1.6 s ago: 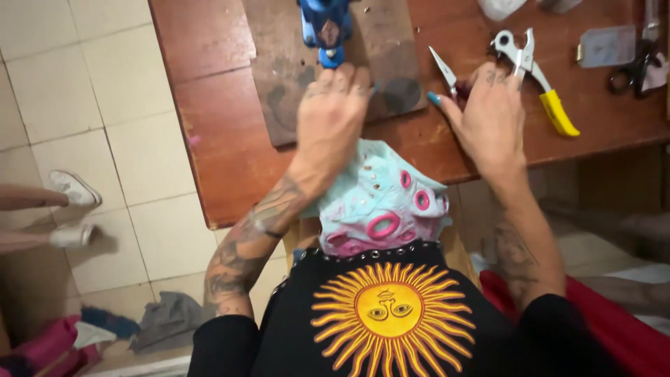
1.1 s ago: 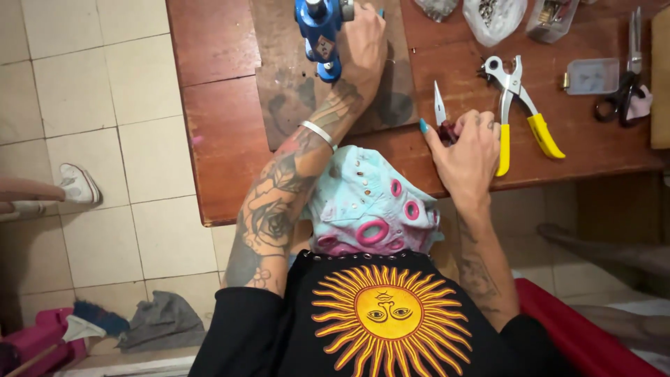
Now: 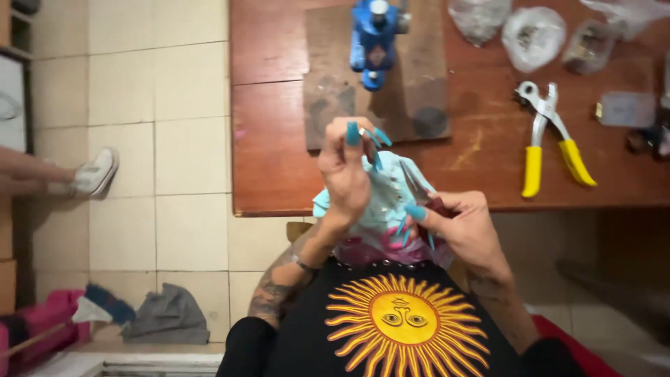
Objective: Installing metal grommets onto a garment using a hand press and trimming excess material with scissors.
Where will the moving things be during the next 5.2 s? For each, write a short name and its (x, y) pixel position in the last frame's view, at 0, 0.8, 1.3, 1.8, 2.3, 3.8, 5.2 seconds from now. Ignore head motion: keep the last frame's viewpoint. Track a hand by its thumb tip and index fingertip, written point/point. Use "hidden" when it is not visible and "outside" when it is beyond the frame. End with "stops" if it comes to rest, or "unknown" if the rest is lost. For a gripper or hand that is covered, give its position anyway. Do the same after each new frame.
red-handled needle-nose pliers: (431, 198) (393, 204) (398, 206) (408, 204) (422, 189) (476, 181) (472, 169)
small silver metal stud: (363, 132) (343, 168) (351, 164) (355, 168) (374, 151) (459, 149) (426, 146)
left hand: (354, 133)/(367, 141) (332, 172)/(349, 164) (335, 169)/(353, 163) (342, 175)/(357, 166) (369, 169)/(384, 145) (467, 136)/(476, 139) (326, 171)/(325, 151)
right hand: (409, 212)/(414, 226) (380, 222)/(386, 239) (384, 225)/(393, 240) (393, 220)/(401, 237) (410, 199)/(430, 221) (463, 186)/(487, 195) (476, 170)/(500, 188)

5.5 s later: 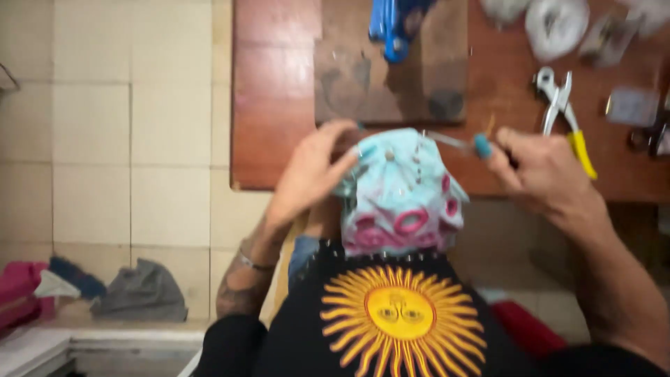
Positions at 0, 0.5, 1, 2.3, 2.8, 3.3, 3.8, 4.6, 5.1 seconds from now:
red-handled needle-nose pliers: (470, 147) (474, 128) (439, 133) (445, 124) (456, 122) (449, 143) (467, 125) (473, 117) (473, 117)
light blue and pink garment with grommets: (400, 194) (405, 198) (406, 206) (388, 175) (393, 180) (396, 182) (395, 175) stops
left hand: (357, 152)/(356, 129) (382, 172)/(384, 163) (387, 174)/(392, 167) (407, 78)/(403, 85) (392, 91)/(392, 83) (385, 155)/(390, 141) (376, 145)/(384, 133) (395, 125)/(400, 121) (389, 127)/(396, 122)
right hand: (486, 146)/(513, 162) (492, 129)/(515, 138) (444, 116)/(473, 120) (435, 108)/(465, 111) (436, 106)/(460, 134) (429, 131)/(447, 160) (480, 124)/(497, 134) (560, 19)/(570, 26) (555, 7)/(569, 14)

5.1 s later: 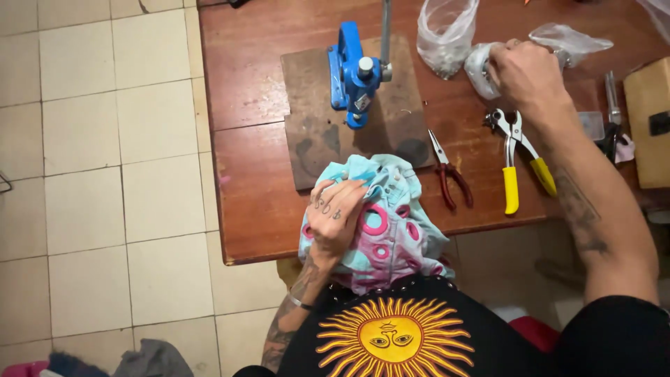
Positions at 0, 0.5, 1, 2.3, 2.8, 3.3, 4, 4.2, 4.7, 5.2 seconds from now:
light blue and pink garment with grommets: (377, 223) (367, 224) (357, 236) (361, 241) (362, 240) (359, 239) (356, 234) (357, 233) (375, 245) (372, 257)
left hand: (361, 195)/(367, 189) (355, 195)/(362, 189) (360, 200)/(364, 194) (370, 202)/(372, 200) (371, 201)/(373, 197) (369, 201)/(370, 198) (370, 197)/(371, 194) (371, 198)/(371, 195) (379, 230)/(382, 224) (350, 198)/(361, 157)
right hand: (490, 59)/(504, 62) (445, 114)/(445, 109) (372, 188)/(375, 176) (378, 187)/(378, 187) (378, 185)/(378, 183) (382, 189)/(378, 183) (376, 189)/(369, 183) (376, 191)/(369, 184) (397, 185)/(387, 180) (390, 184)/(392, 182)

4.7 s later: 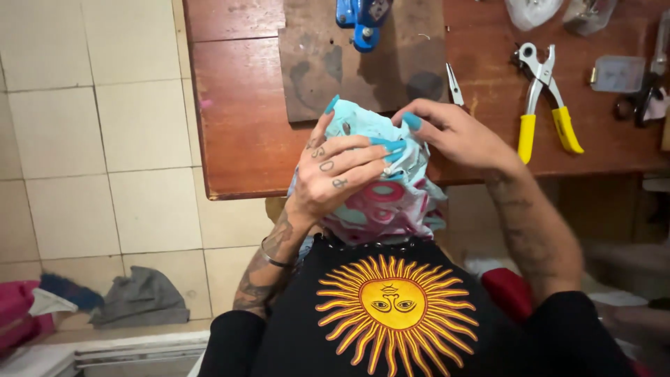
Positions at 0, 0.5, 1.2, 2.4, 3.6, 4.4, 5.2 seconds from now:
light blue and pink garment with grommets: (375, 188) (372, 200) (368, 190) (369, 131) (370, 137) (364, 137) (363, 139)
left hand: (383, 171)/(387, 165) (355, 127)/(374, 75) (350, 102)/(352, 107) outside (345, 7)/(339, 8) (343, 16)/(336, 20) (338, 20)/(329, 6)
right hand: (407, 122)/(395, 116) (402, 118)/(404, 116) (386, 90)/(383, 99) outside (384, 4)/(388, 23) (390, 8)/(397, 26) (380, 7)/(391, 35)

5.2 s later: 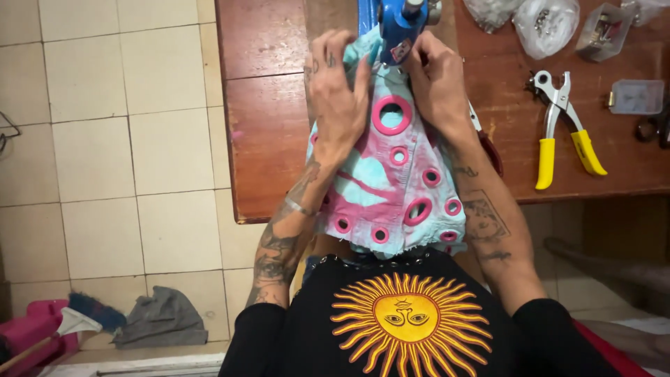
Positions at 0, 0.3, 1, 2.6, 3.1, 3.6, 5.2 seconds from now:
metal lever of the blue hand press: hidden hidden hidden outside outside outside (440, 64)
left hand: (366, 58)/(358, 46) (380, 76)/(384, 54) (390, 73)/(393, 58) (380, 81)/(382, 57) (381, 79)/(384, 57) (383, 77)/(387, 56) (380, 82)/(383, 62)
right hand: (404, 45)/(414, 68) (406, 44)/(413, 66) (401, 52)/(401, 61) (404, 85)/(395, 68) unknown

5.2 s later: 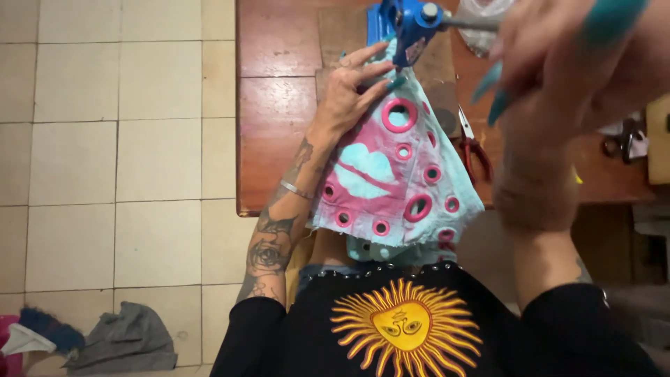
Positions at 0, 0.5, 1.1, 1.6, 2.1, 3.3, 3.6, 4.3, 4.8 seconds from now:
light blue and pink garment with grommets: (396, 168) (392, 163) (386, 167) (385, 170) (396, 209) (376, 208) stops
metal lever of the blue hand press: (473, 22) (465, 45) outside stops
left hand: (389, 81)/(393, 64) (388, 78)/(393, 61) (388, 91)/(375, 36) (397, 90)/(396, 62) (406, 170)/(412, 157) (270, 156)/(274, 153) (276, 157)/(284, 153) (300, 170)/(309, 169) (287, 175)/(297, 175)
right hand: (558, 76)/(519, 93) (506, 84)/(535, 107) (452, 35)/(447, 47) (424, 68)/(424, 62) (428, 169)/(417, 140) (468, 69)/(474, 75) (458, 77)/(467, 72) (453, 84)/(461, 77) (466, 72)/(473, 69)

